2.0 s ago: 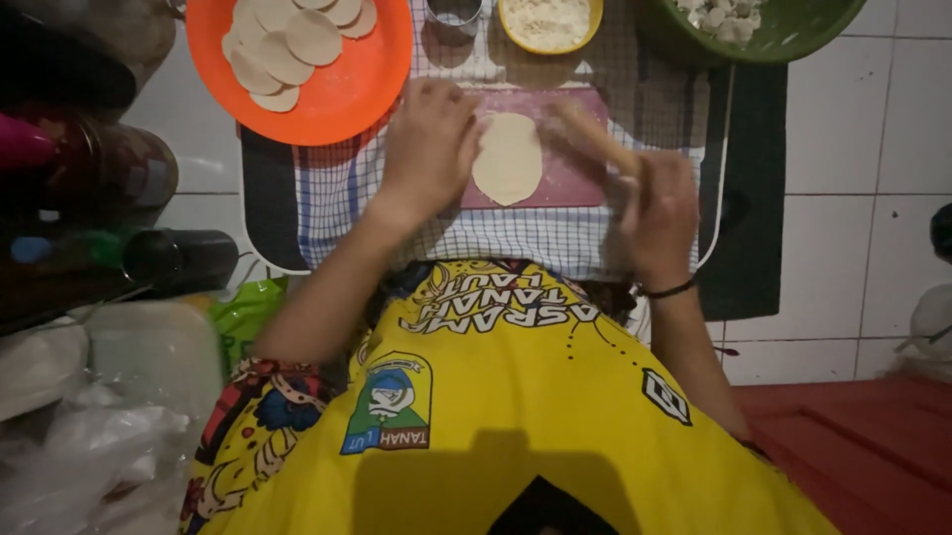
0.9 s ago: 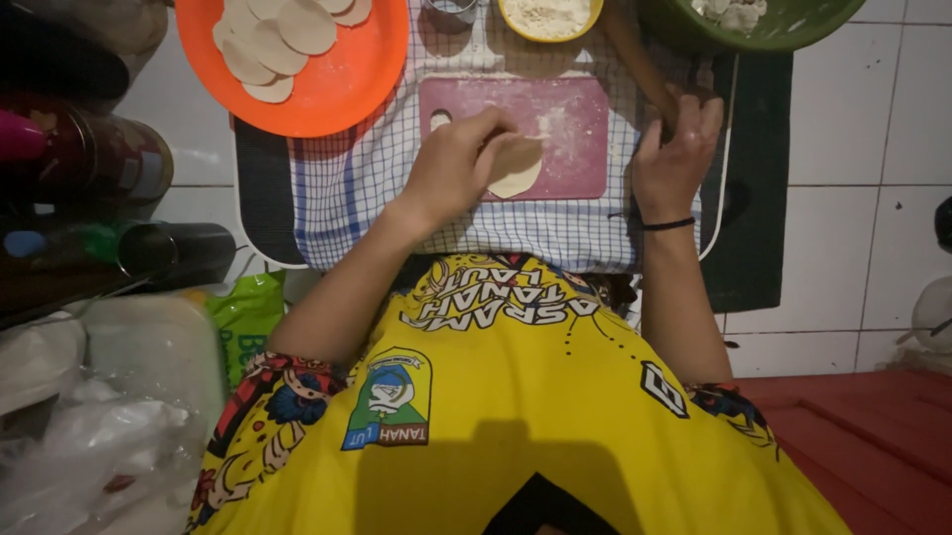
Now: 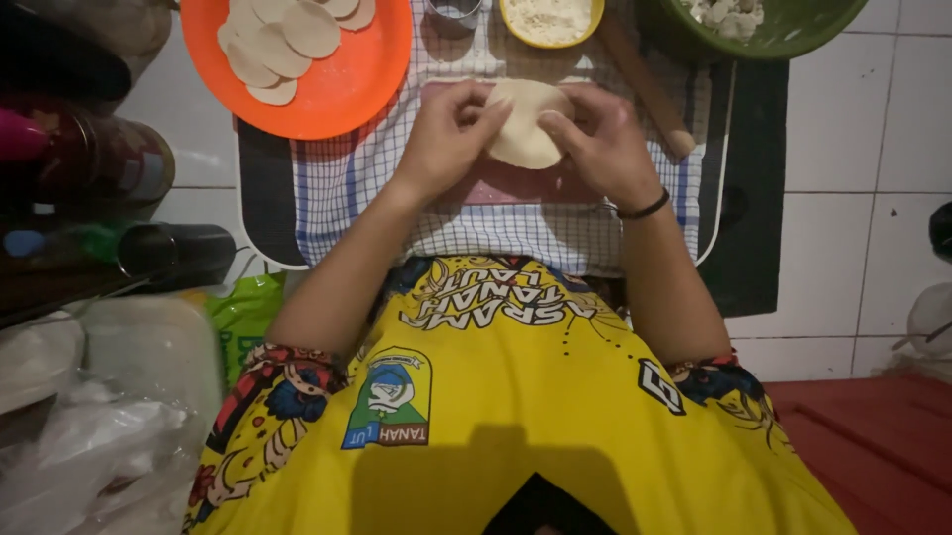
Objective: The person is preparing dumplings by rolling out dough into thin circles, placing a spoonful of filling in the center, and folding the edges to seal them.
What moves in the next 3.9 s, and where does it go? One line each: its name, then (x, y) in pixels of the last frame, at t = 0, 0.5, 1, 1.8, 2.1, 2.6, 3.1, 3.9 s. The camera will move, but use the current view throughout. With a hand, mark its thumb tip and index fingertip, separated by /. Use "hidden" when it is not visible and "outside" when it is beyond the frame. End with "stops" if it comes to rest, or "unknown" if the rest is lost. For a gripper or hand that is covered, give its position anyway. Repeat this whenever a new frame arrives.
piece of dough: (527, 123) (517, 118) (489, 124) stops
metal ring cutter: (454, 7) (454, 7) outside (508, 101) (509, 101) (500, 108) (498, 108) (504, 114)
left hand: (507, 113)/(511, 102) (485, 91)/(459, 104) (467, 21)/outside (507, 143)/(494, 110) (504, 154)/(495, 58) (482, 148)/(488, 62) (481, 131)/(490, 86) (478, 142)/(493, 81)
right hand: (545, 125)/(543, 100) (557, 112)/(557, 93) (567, 106)/(567, 94) (515, 151)/(529, 81) (509, 148)/(532, 71) (502, 141)/(495, 87) (499, 129)/(501, 103) (509, 139)/(497, 99)

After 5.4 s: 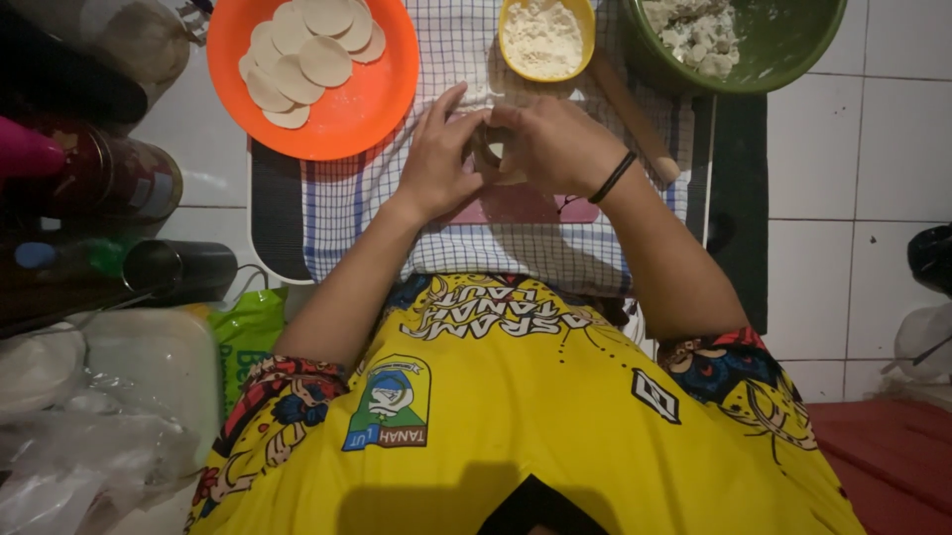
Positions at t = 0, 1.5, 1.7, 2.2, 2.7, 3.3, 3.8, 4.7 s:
piece of dough: (497, 160) (497, 160) (497, 160) (497, 160) (506, 144) (512, 144) (520, 129) (520, 129)
metal ring cutter: (503, 141) (503, 127) (490, 92) (459, 35) (465, 40) stops
left hand: (487, 176)/(491, 112) (510, 160)/(483, 154) (487, 120)/(463, 121) (463, 68)/(442, 63) (492, 135)/(494, 114) (500, 138)/(496, 127) (505, 159)/(503, 139) (506, 147)/(509, 142)
right hand: (509, 175)/(493, 126) (565, 143)/(567, 134) (568, 140)/(569, 135) (553, 144)/(553, 137) (519, 160)/(530, 128) (509, 164)/(526, 143) (525, 153)/(526, 136) (515, 158)/(518, 140)

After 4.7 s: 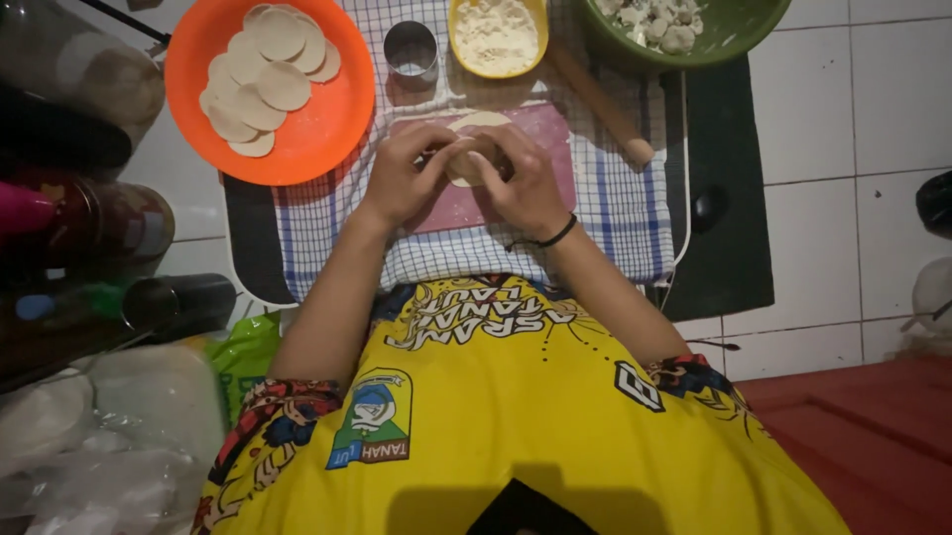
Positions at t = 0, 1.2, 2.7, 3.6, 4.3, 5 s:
piece of dough: (479, 131) (479, 131) (479, 131) (479, 131) (491, 156) (524, 153)
round dumpling wrapper: (470, 160) (468, 161) (309, 92) (328, 59) stops
left hand: (459, 146)/(462, 142) (462, 156)/(466, 142) (292, 98)/(286, 95) (411, 145)/(417, 116) (481, 184)/(472, 104) (504, 126)/(516, 114)
right hand: (470, 156)/(469, 138) (476, 162)/(465, 150) (321, 75)/(323, 77) (465, 144)/(451, 127) (510, 178)/(501, 119) (519, 140)/(528, 112)

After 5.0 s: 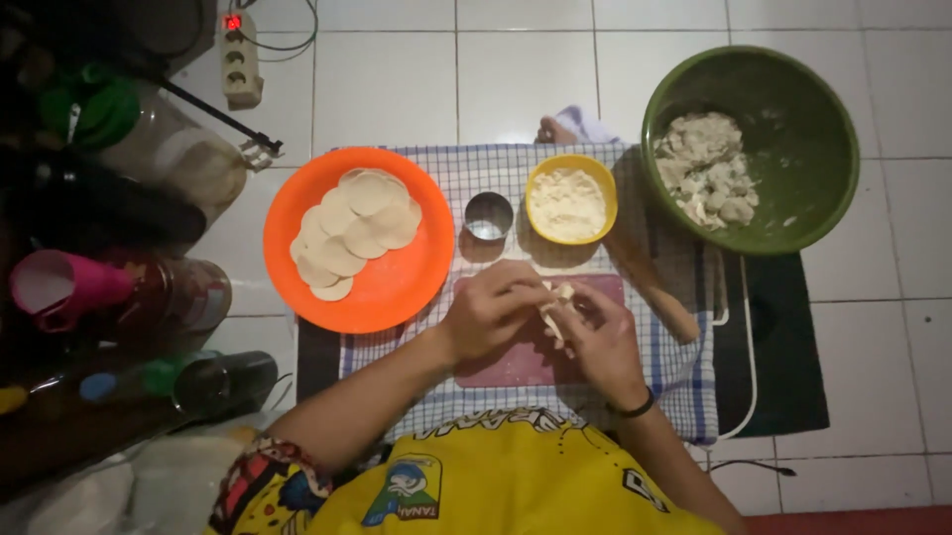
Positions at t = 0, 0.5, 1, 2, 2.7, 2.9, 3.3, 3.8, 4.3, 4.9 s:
piece of dough: (558, 312) (559, 294) (543, 292) (555, 296) (540, 288) (537, 291) (546, 295) (548, 291) (546, 301) hidden
left hand: (540, 301)/(552, 295) (542, 305)/(559, 290) (533, 290)/(538, 279) (545, 308)/(549, 288) (532, 287)/(530, 274) (532, 290)/(532, 279) (534, 296)/(541, 291) (531, 293)/(540, 283) (536, 299)/(539, 290) (533, 298)/(538, 280)
right hand: (554, 310)/(563, 283) (552, 306)/(560, 274) (552, 309)/(550, 271) (549, 295)/(549, 281) (552, 300)/(543, 274) (550, 300)/(544, 278) (541, 299)/(545, 275) (552, 290)/(549, 273) (547, 294)/(544, 279) (547, 323)/(562, 312)

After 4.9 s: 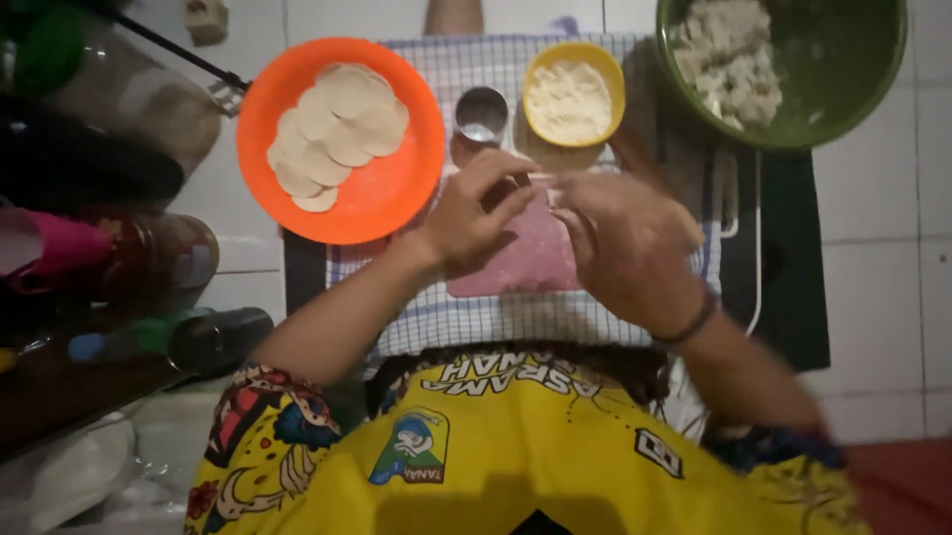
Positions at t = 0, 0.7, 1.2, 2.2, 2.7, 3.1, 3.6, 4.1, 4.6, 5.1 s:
piece of dough: hidden hidden (539, 217) (533, 215) (524, 201) (536, 223) (536, 220) (532, 231) stops
left hand: (535, 193)/(540, 174) (531, 198)/(539, 175) (526, 182)/(537, 168) (529, 184)/(537, 168) (522, 178)/(537, 168) (527, 182)/(540, 169) (527, 183)/(541, 172) (525, 181)/(541, 173) (517, 177)/(546, 170) (513, 175)/(539, 171)
right hand: (551, 208)/(568, 191) (511, 351)/(496, 339) (526, 207)/(514, 214) (520, 220)/(511, 180) (523, 212)/(520, 200) (529, 225)/(521, 224) (521, 244)/(523, 226) (523, 234)/(509, 233) (529, 225)/(517, 224) (521, 232)/(509, 230)

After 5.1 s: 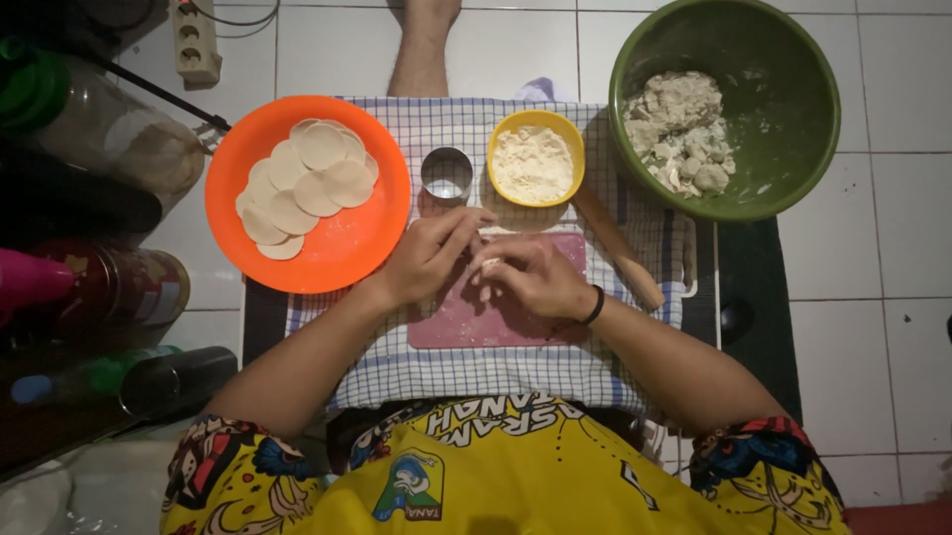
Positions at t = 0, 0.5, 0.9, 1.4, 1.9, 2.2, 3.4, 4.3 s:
right hand: (478, 276)/(467, 274) (480, 279)/(466, 256) (484, 268)/(456, 251) (476, 286)/(467, 268) (479, 276)/(467, 279) (478, 276)/(461, 253) (486, 256)/(461, 262) (488, 275)/(481, 280)

